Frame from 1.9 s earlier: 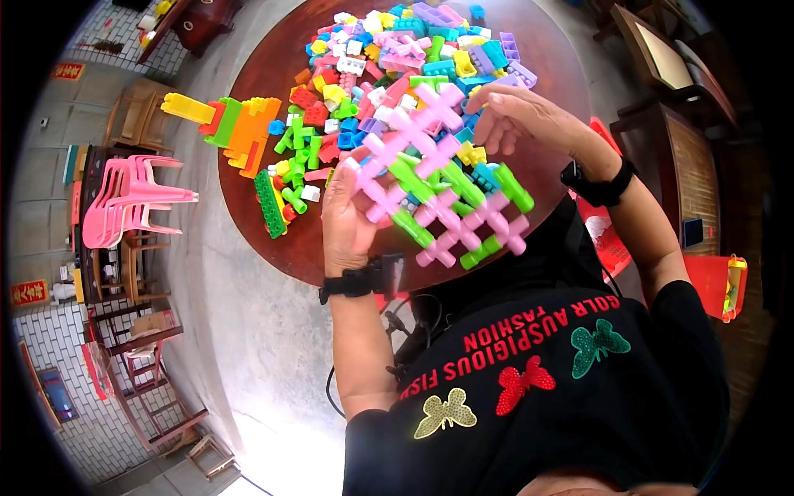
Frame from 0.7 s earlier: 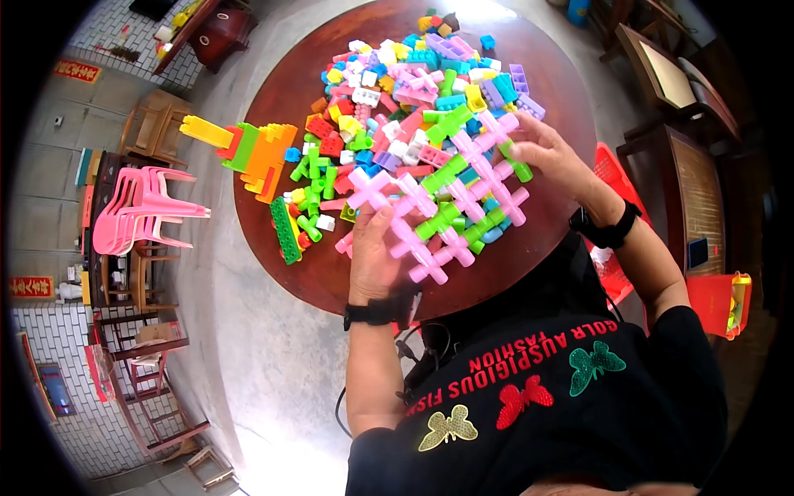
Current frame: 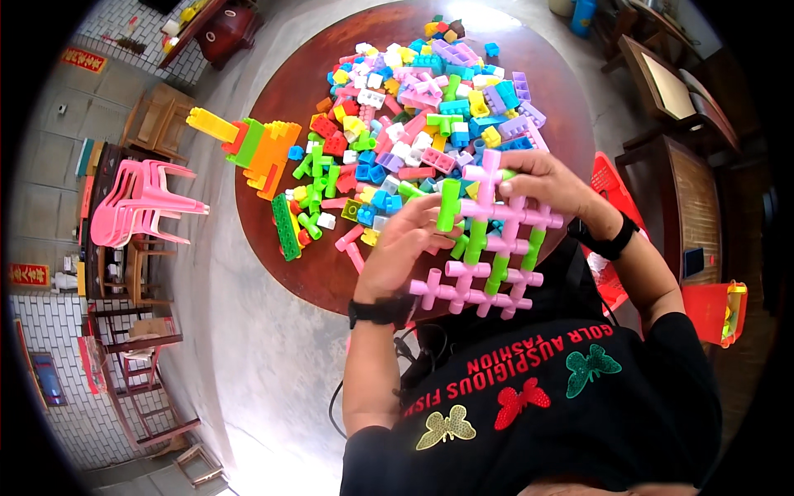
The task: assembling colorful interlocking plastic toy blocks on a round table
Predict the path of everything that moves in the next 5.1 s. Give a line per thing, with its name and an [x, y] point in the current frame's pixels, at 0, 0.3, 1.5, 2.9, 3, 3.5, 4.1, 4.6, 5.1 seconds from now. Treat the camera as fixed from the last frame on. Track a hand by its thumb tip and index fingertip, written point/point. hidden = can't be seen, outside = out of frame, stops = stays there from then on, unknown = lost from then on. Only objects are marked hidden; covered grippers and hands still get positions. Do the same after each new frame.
pink and green pipe lattice: [490, 238] [483, 242] [493, 243] [492, 258] [492, 254] [497, 257] stops
green T-shaped pipe piece: [444, 122] [444, 122] [447, 148] [408, 194] [387, 198] [424, 199] [405, 203] [423, 212] [427, 213]
left hand: [429, 225]/[445, 195] [444, 215]/[455, 195] [459, 243]/[454, 205] [400, 197]/[406, 181] [384, 197]/[391, 183] [426, 202]/[430, 187] [415, 201]/[409, 189] [435, 218]/[429, 195] [443, 219]/[436, 198]
right hand: [503, 178]/[486, 170] [499, 140]/[492, 147] [459, 137]/[451, 128] [451, 192]/[436, 170] [468, 203]/[447, 179] [484, 219]/[459, 170] [473, 228]/[456, 175] stops

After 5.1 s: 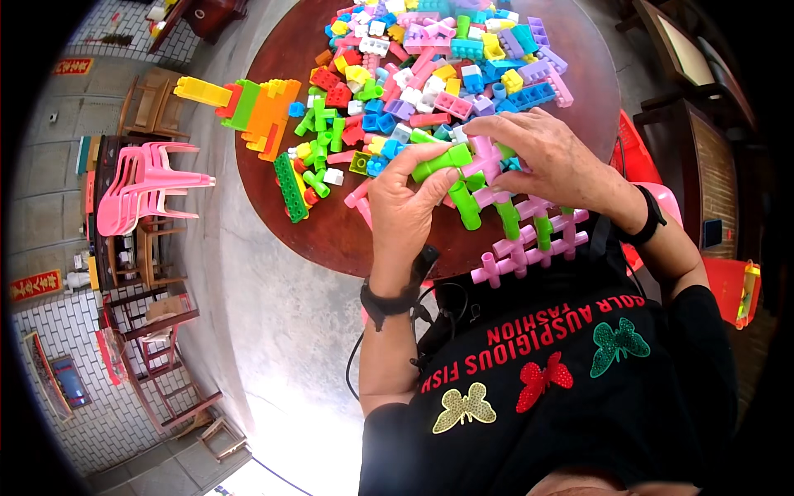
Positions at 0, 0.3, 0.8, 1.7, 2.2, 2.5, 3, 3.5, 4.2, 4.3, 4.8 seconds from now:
pink and green pipe lattice: [521, 216] [522, 216] [521, 216] [523, 224] [518, 233] [516, 232] [519, 228] [518, 225] [521, 223] stops
green T-shaped pipe piece: [443, 161] [446, 162] [441, 168] [448, 179] [441, 199] [435, 202] [434, 194] [418, 188] [445, 182] [448, 181] [470, 171]
left hand: [461, 168]/[453, 145] [463, 167]/[452, 144] [458, 175]/[450, 153] [460, 184]/[452, 166] [455, 203]/[446, 180] [454, 200]/[439, 185] [452, 194]/[438, 178] [432, 191]/[429, 168] [454, 187]/[450, 166] [454, 187]/[452, 165] [469, 177]/[472, 155]
right hand: [497, 173]/[471, 122] [495, 174]/[469, 125] [496, 171]/[468, 123] [482, 182]/[466, 153] [477, 192]/[458, 170] [472, 188]/[461, 171] [474, 188]/[463, 160] [477, 178]/[467, 153] [493, 169]/[470, 146] [492, 169]/[469, 144] [498, 165]/[487, 142]

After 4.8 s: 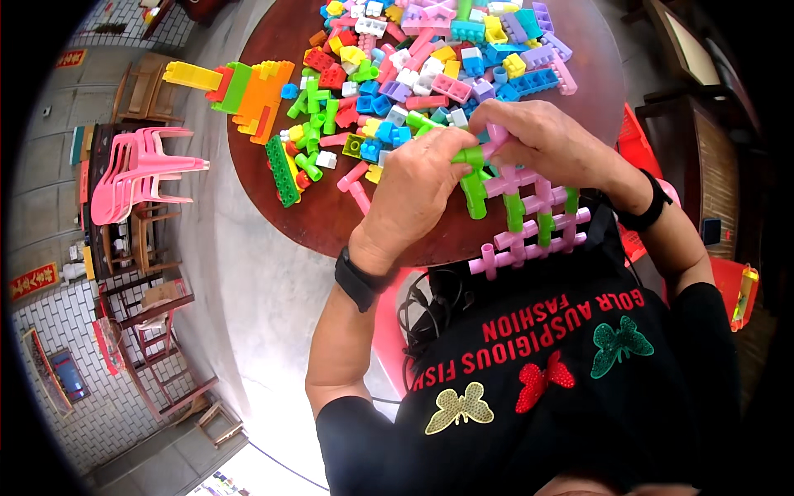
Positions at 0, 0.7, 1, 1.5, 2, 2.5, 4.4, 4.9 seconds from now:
pink and green pipe lattice: [524, 208] [531, 206] [530, 200] [537, 207] [530, 199] [525, 198] [521, 191] [512, 198]
green T-shaped pipe piece: [468, 157] [489, 153] [469, 147] [469, 145] [469, 129] [471, 126] [494, 109] [509, 114]
left hand: [467, 163]/[471, 141] [480, 155]/[482, 131] [498, 185]/[472, 150] [521, 178]/[492, 146] [511, 157]/[501, 149] [512, 148]/[481, 137] [517, 148]/[491, 139] [515, 152]/[505, 142]
right hand: [497, 152]/[486, 128] [511, 156]/[482, 117] [500, 136]/[483, 99] [472, 165]/[477, 126] [466, 142]/[467, 113] [464, 136]/[462, 109] [487, 128]/[491, 104] [497, 127]/[500, 108]

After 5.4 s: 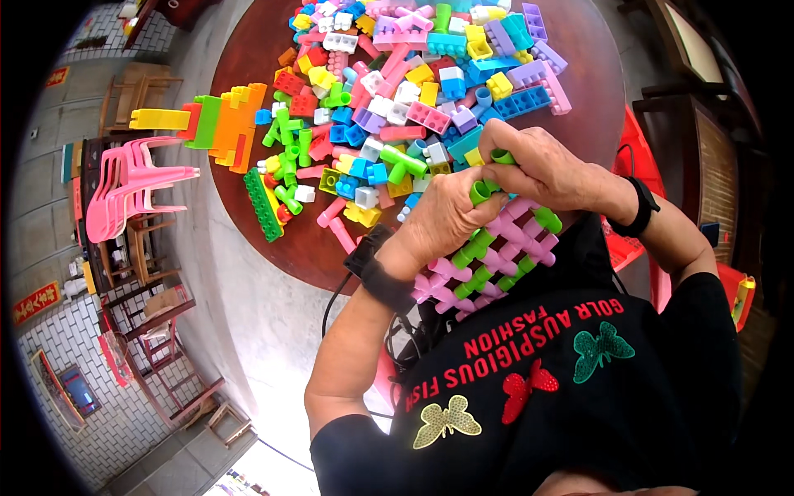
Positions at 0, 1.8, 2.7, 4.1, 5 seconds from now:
pink and green pipe lattice: [491, 243] [497, 257] [498, 258] [501, 265] [419, 165]
green T-shaped pipe piece: [501, 157] [501, 182] [492, 180] [490, 206] [271, 156]
left hand: [501, 195]/[499, 183] [489, 211]/[476, 206] [488, 207]/[472, 205] [497, 247]/[497, 218] [360, 155]/[342, 127]
right hand: [490, 173]/[496, 155] [485, 191]/[490, 178] [478, 190]/[483, 171] [486, 236]/[474, 189] [522, 90]/[471, 73]

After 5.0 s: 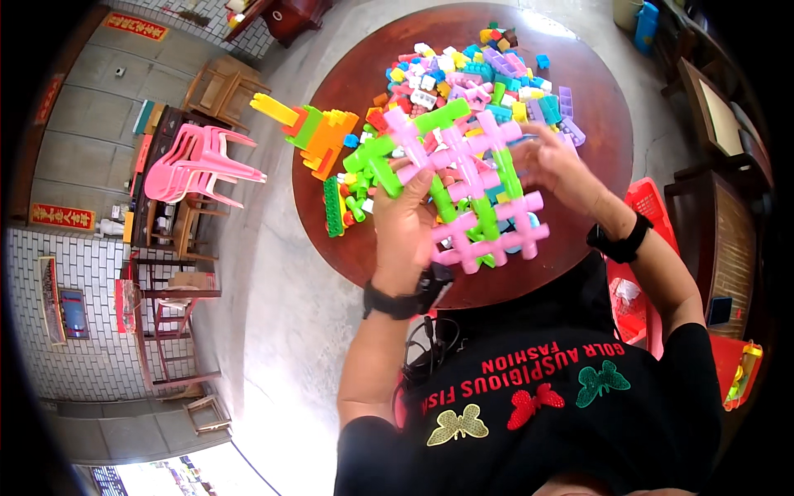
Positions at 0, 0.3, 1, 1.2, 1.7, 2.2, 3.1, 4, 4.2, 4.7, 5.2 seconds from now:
pink and green pipe lattice: [462, 184] [485, 194] [475, 265] [474, 266] [477, 260] [486, 254] [544, 179] [506, 185] [502, 174] [511, 151] [511, 149]
green T-shaped pipe piece: [370, 153] [403, 178] hidden hidden hidden hidden [486, 113] [444, 126] [444, 113] [466, 83] [466, 83]
left hand: [426, 166]/[418, 150] [379, 182]/[406, 156] [433, 265]/[428, 261] [436, 263]/[428, 258] [439, 251]/[429, 249] [449, 238]/[440, 236] [429, 312]/[434, 304] [426, 321]/[431, 311] [397, 333]/[400, 323] [347, 181]/[337, 162] [375, 138]/[361, 120]
right hand: [537, 145]/[509, 133] [518, 188]/[501, 169] [502, 271]/[503, 249] [501, 269]/[500, 247] [502, 255]/[504, 240] [518, 242]/[505, 223] [572, 158]/[557, 144] [539, 158]/[531, 158] [537, 150]/[530, 152] [546, 137]/[539, 138] [545, 141]/[536, 130]

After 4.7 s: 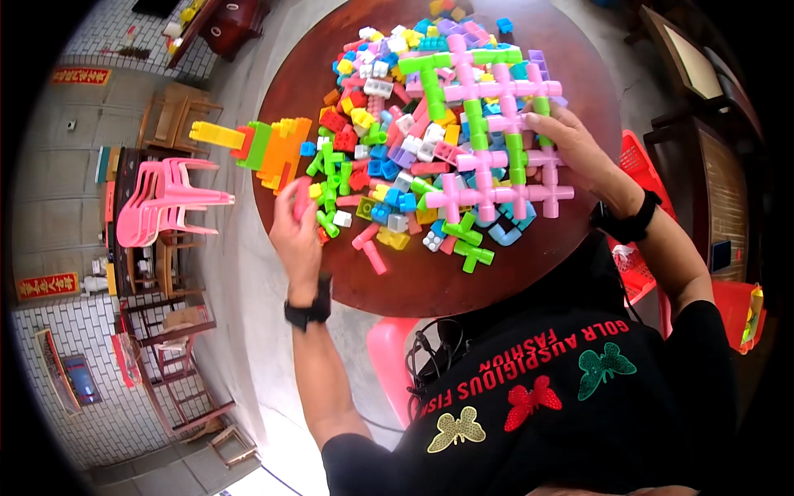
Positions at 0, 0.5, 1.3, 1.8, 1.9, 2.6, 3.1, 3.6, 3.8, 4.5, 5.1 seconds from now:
pink and green pipe lattice: [490, 134] [489, 132] [487, 140] [473, 158] [468, 162] [471, 184] [474, 184] [478, 190] [479, 187] [482, 187] [486, 185]
green T-shaped pipe piece: [426, 64] [426, 64] [416, 84] [398, 113] [390, 120] [386, 151] [395, 153] [401, 155] [390, 156] [389, 163] [393, 173]
green T-shaped pipe piece: [328, 155] [325, 145] [324, 143] [429, 174] [433, 179] [467, 184] [471, 195] [498, 183] [538, 89] [523, 107] [521, 107]
left hand: [312, 198]/[297, 179] [334, 143]/[315, 126] [330, 148]/[320, 143] [430, 192]/[419, 169] [437, 196]/[421, 175] [454, 204]/[441, 179] [472, 212]/[455, 186] [478, 215]/[464, 190] [462, 208]/[450, 187] [464, 212]/[450, 193] [469, 212]/[458, 201]
right hand: [528, 113]/[519, 113] [527, 118]/[514, 105] [525, 132]/[516, 118] [512, 156]/[500, 139] [506, 166]/[494, 144] [512, 171]/[494, 148] [542, 160]/[533, 134] [528, 181]/[523, 156] [566, 100]/[558, 83] [546, 125]/[535, 111] [544, 120]/[524, 104]

